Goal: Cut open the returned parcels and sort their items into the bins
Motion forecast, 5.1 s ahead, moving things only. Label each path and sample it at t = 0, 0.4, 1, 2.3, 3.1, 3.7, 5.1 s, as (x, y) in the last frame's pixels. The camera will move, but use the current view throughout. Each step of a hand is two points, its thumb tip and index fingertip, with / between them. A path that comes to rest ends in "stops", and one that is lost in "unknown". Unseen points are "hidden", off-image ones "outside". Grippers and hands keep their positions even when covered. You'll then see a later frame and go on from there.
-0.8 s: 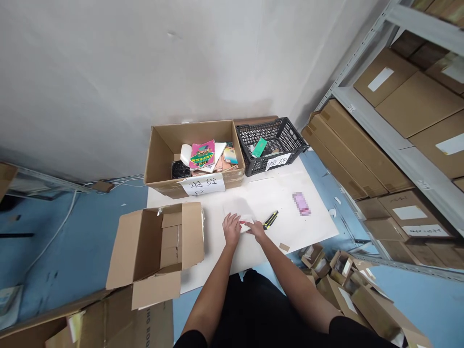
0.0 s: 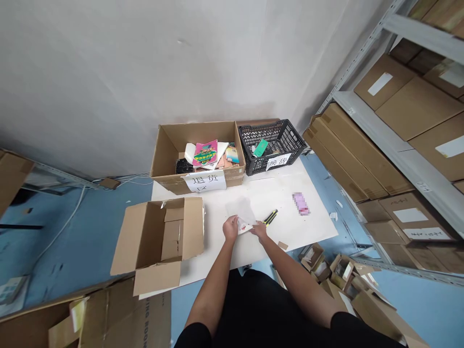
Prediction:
white picture book with ladybug cover: (243, 217) (240, 216) (241, 217) (234, 216) (239, 182) (241, 167) (230, 177)
translucent bubble wrap sheet: (239, 212) (215, 223) (216, 222) (213, 221) stops
left hand: (235, 217)/(238, 217) (218, 234)/(216, 234) (226, 242)/(224, 232) (229, 225)/(228, 220) (232, 213)/(224, 185) (266, 196)/(254, 172) (223, 199)/(215, 180)
right hand: (250, 223)/(252, 222) (251, 224)/(253, 221) (233, 230)/(235, 225) (242, 229)/(240, 219) (272, 201)/(265, 183) (268, 196)/(264, 178) (252, 188)/(249, 177)

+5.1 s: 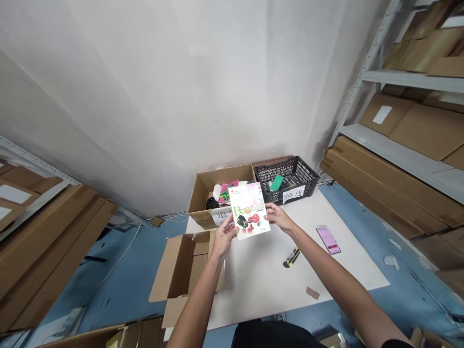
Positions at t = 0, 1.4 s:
white picture book with ladybug cover: (249, 210) (239, 190)
translucent bubble wrap sheet: (238, 259) (251, 255)
left hand: (239, 227)/(234, 211) (263, 274)/(260, 260)

